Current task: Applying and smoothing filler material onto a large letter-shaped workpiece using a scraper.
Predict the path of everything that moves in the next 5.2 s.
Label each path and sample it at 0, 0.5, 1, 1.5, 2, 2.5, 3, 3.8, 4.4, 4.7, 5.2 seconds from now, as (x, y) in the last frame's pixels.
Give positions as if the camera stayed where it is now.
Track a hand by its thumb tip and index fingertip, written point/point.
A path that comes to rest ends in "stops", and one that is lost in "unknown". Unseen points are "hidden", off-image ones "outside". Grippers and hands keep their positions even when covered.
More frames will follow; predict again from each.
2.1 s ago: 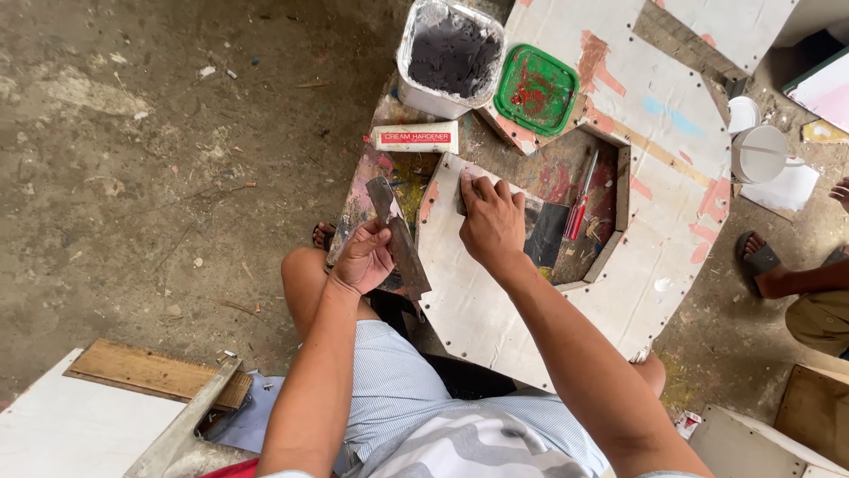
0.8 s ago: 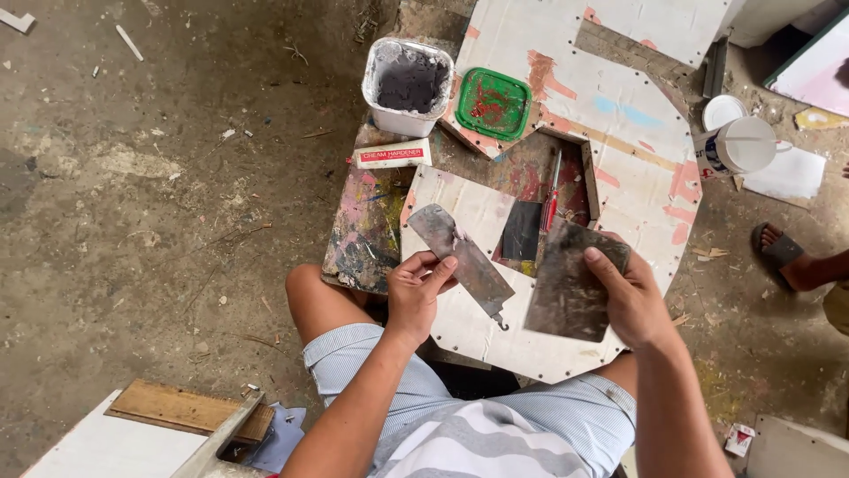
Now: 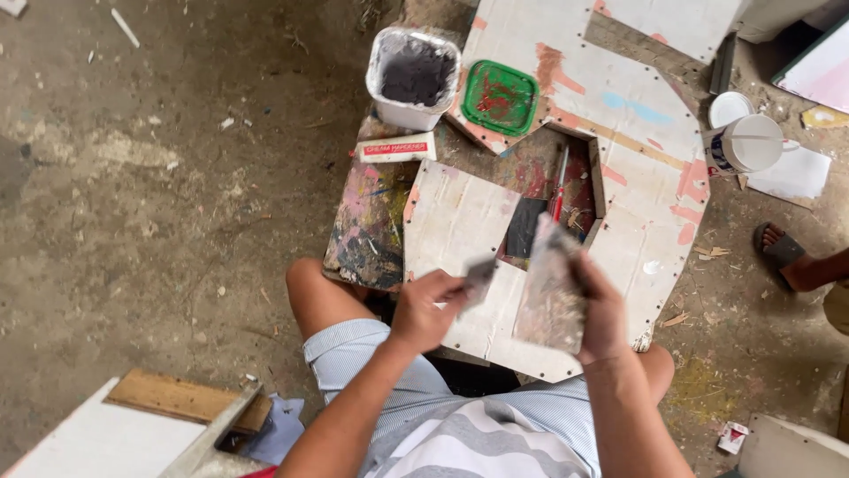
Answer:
long narrow metal scraper blade: (475, 283) (382, 235) (383, 232) (383, 234) (384, 235) (380, 230) (383, 233) (385, 232) (386, 232) (493, 293) (513, 283)
wide rectangular metal scraper: (554, 285) (482, 196) (461, 184) (459, 185) (465, 186) (480, 184) (472, 175) (470, 157) (578, 270) (593, 315) (587, 384)
left hand: (471, 291)/(472, 287) (372, 230)/(371, 221) (373, 229)/(372, 221) (373, 231)/(375, 224) (374, 232)/(376, 226) (371, 226)/(370, 218) (373, 229)/(373, 220) (374, 227)/(373, 219) (376, 225)/(377, 220) (485, 286)/(481, 285) (496, 280)/(492, 282)
right hand: (576, 246)/(550, 245) (475, 206)/(460, 183) (462, 198)/(449, 169) (463, 203)/(449, 172) (469, 203)/(451, 180) (485, 191)/(462, 194) (473, 189)/(460, 176) (480, 164)/(464, 167) (580, 279)/(554, 255) (610, 319)/(595, 304) (586, 363)/(580, 380)

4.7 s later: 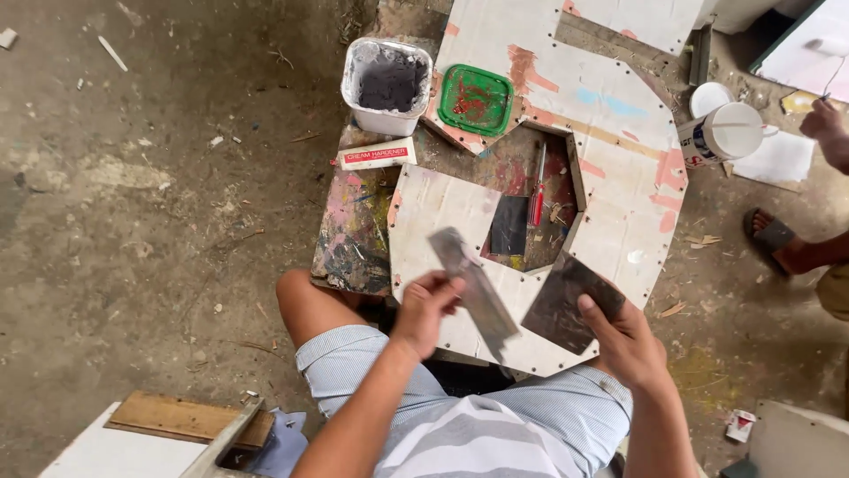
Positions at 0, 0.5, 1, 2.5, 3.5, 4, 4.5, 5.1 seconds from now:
long narrow metal scraper blade: (474, 288) (491, 277) (494, 266) (393, 243) (367, 238) stops
wide rectangular metal scraper: (572, 304) (567, 371) (586, 324) (539, 290) (415, 174) (419, 171) stops
left hand: (465, 283)/(461, 282) (473, 275)/(470, 277) (484, 268)/(482, 262) (383, 246)/(379, 241) (358, 236)/(351, 225) stops
right hand: (588, 306)/(573, 293) (564, 350)/(561, 368) (606, 311)/(591, 301) (549, 281)/(544, 273) (424, 191)/(408, 177) (432, 184)/(416, 183) (435, 186)/(418, 187) (437, 183)/(418, 180)

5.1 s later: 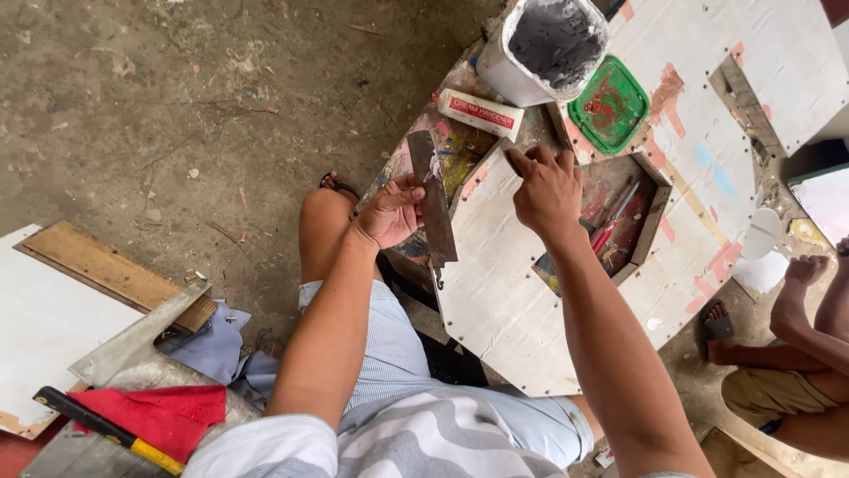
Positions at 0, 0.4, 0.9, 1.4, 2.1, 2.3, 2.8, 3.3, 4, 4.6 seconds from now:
long narrow metal scraper blade: (432, 199) (431, 198) (431, 198) (431, 198) (431, 198) (430, 198) (430, 197) (429, 197) (433, 198) (539, 302)
wide rectangular metal scraper: (520, 158) (518, 186) (524, 156) (510, 162) (517, 196) (531, 180) (523, 168) (526, 188) (561, 280) (558, 393)
left hand: (422, 191)/(424, 181) (421, 189)/(424, 179) (421, 191)/(423, 180) (422, 190)/(423, 181) (419, 191)/(422, 181) (419, 191)/(422, 180) (422, 188)/(423, 181) (421, 188)/(422, 181) (424, 193)/(426, 190) (534, 290)/(530, 288)
right hand: (532, 180)/(510, 164) (522, 200)/(502, 181) (527, 172)/(513, 151) (513, 184)/(499, 166) (515, 213)/(489, 190) (515, 202)/(485, 186) (511, 195)/(475, 181) (528, 200)/(505, 186) (559, 289)/(545, 254) (574, 361)/(544, 353)

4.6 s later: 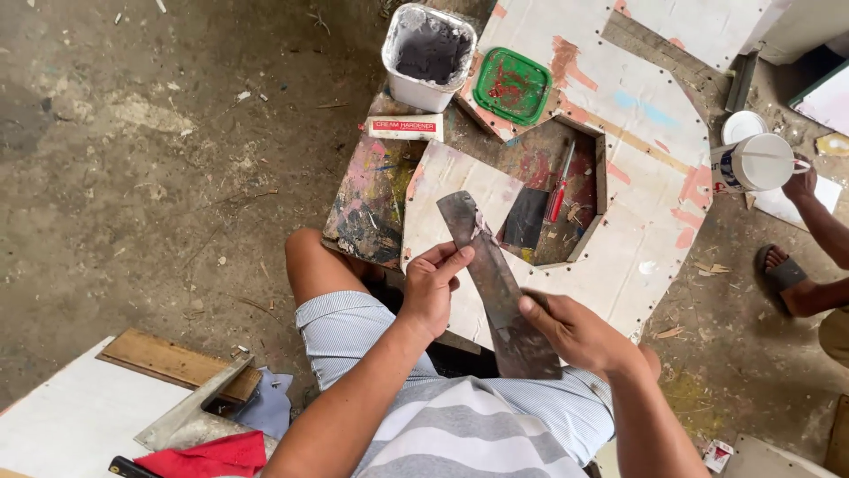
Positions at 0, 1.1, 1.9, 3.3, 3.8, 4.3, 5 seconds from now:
long narrow metal scraper blade: (480, 259) (533, 279) (361, 207) (376, 220) stops
wide rectangular metal scraper: (527, 340) (555, 323) (515, 240) (433, 168) (439, 164) (449, 190) (444, 209)
left hand: (472, 249)/(470, 249) (535, 292)/(540, 274) (350, 203)/(346, 202) (365, 215)/(361, 204) stops
right hand: (528, 303)/(508, 308) (583, 289)/(568, 281) (514, 244)/(492, 222) (449, 188)/(410, 193) (460, 194)/(418, 194) (458, 195)/(431, 191) (429, 218)/(414, 212)

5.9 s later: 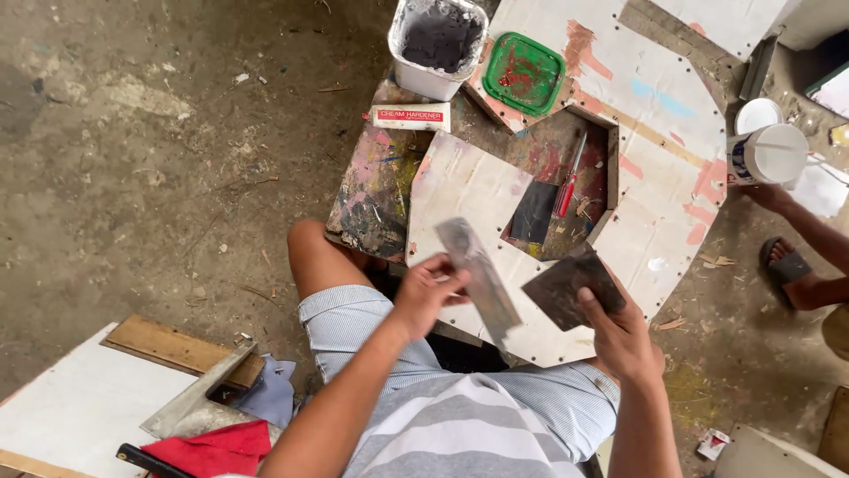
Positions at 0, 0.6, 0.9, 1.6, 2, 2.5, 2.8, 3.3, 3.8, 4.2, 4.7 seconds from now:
long narrow metal scraper blade: (478, 279) (524, 300) (485, 255) (516, 253) (539, 257) (534, 296) (386, 215) (377, 212) stops
wide rectangular metal scraper: (572, 291) (566, 338) (622, 332) (565, 327) (570, 330) (634, 338) (658, 322) (564, 255) (519, 235) (519, 238) (541, 244)
left hand: (469, 275)/(468, 265) (515, 281)/(514, 274) (470, 252)/(468, 251) (507, 260)/(506, 252) (535, 269)/(534, 263) (522, 293)/(529, 285) (373, 205)/(374, 200) (366, 202)/(369, 194) stops
right hand: (583, 292)/(580, 260) (584, 324)/(561, 340) (627, 320)/(613, 319) (586, 311)/(576, 299) (590, 309)/(579, 295) (670, 315)/(649, 294) (674, 328)/(665, 292) (555, 263)/(542, 225) (536, 239)/(508, 227) (528, 248)/(501, 234) (530, 262)/(503, 243)

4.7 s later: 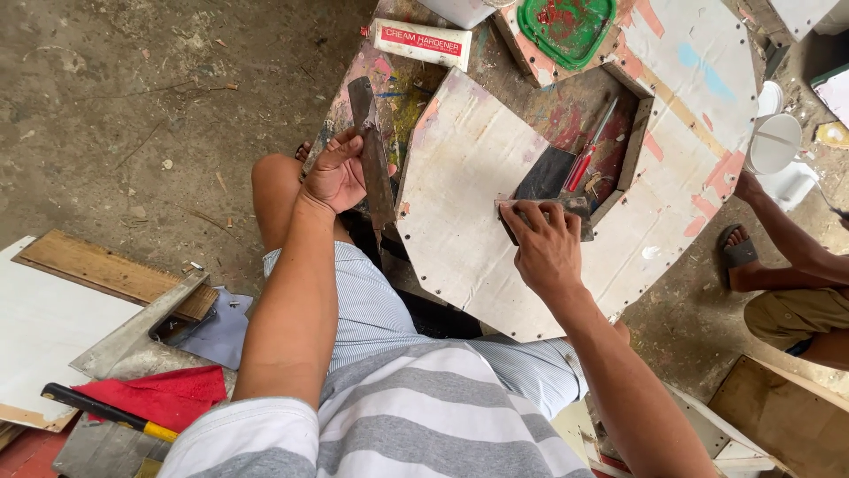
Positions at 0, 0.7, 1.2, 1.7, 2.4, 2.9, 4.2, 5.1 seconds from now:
long narrow metal scraper blade: (371, 153) (372, 154) (374, 154) (375, 149) (372, 153) (371, 154) (367, 150) (532, 313)
wide rectangular metal scraper: (545, 219) (542, 211) (480, 231) (505, 187) (532, 252) (528, 250) (542, 243) (606, 355)
left hand: (361, 142)/(360, 130) (362, 141)/(362, 129) (363, 141)/(364, 129) (365, 140)/(365, 124) (363, 139)/(366, 129) (362, 140)/(366, 132) (358, 136)/(363, 128) (533, 297)/(528, 285)
right hand: (529, 237)/(503, 212) (536, 227)/(505, 214) (473, 251)/(438, 233) (490, 213)/(456, 212) (515, 255)/(508, 222) (503, 251)/(501, 218) (524, 248)/(497, 234) (620, 342)/(587, 316)

